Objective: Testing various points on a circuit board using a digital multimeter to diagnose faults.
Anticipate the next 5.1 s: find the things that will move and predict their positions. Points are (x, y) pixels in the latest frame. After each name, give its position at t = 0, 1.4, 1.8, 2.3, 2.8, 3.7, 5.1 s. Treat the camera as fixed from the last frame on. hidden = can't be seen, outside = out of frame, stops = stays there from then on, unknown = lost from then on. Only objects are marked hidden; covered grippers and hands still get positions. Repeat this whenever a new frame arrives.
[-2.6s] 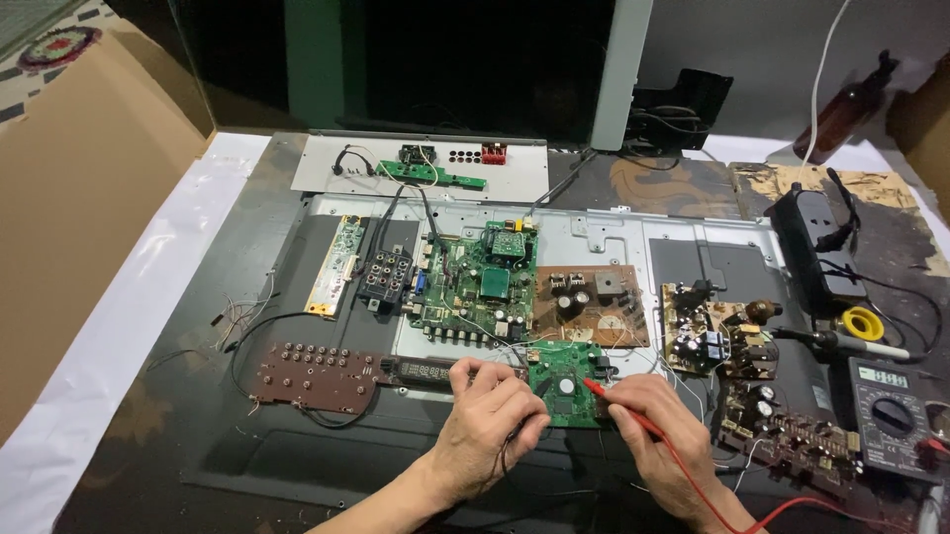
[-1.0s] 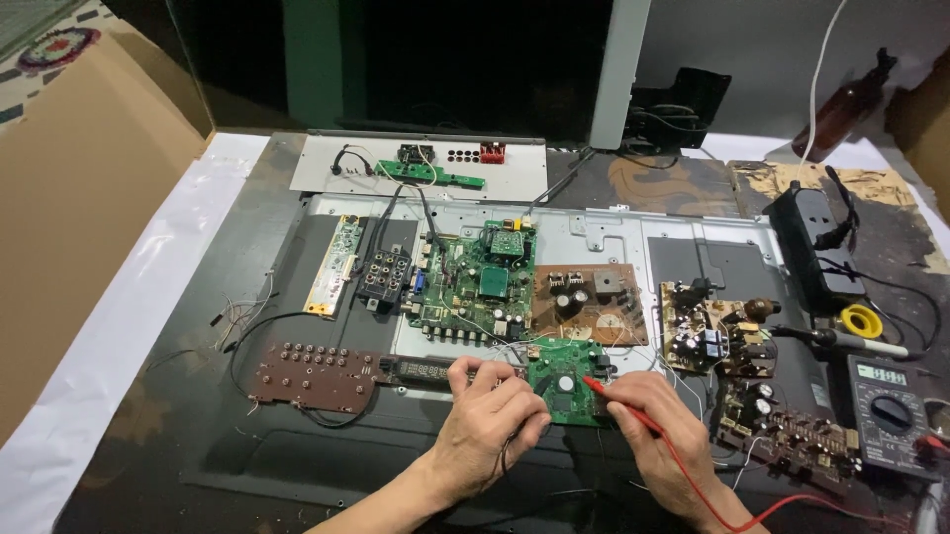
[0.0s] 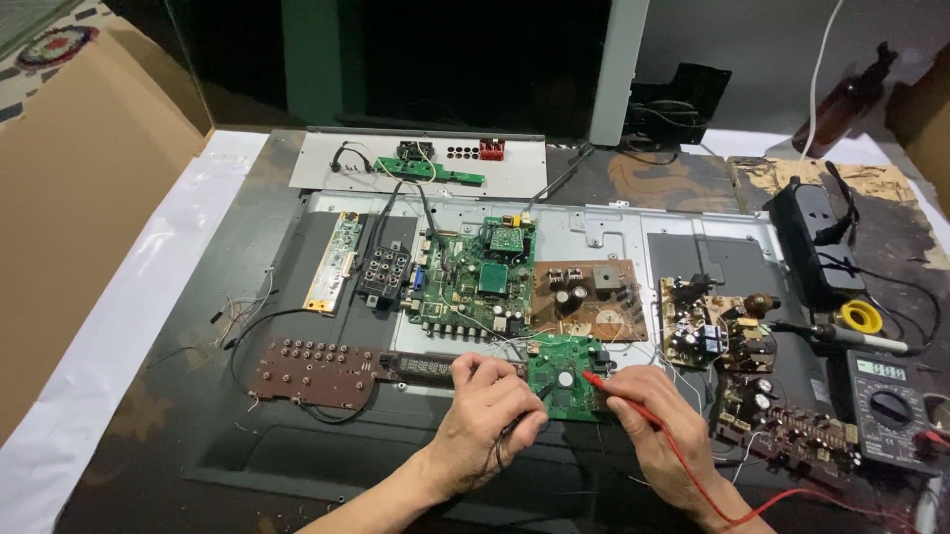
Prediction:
black multimeter probe: (528, 405) (516, 420) (515, 421) (513, 413) stops

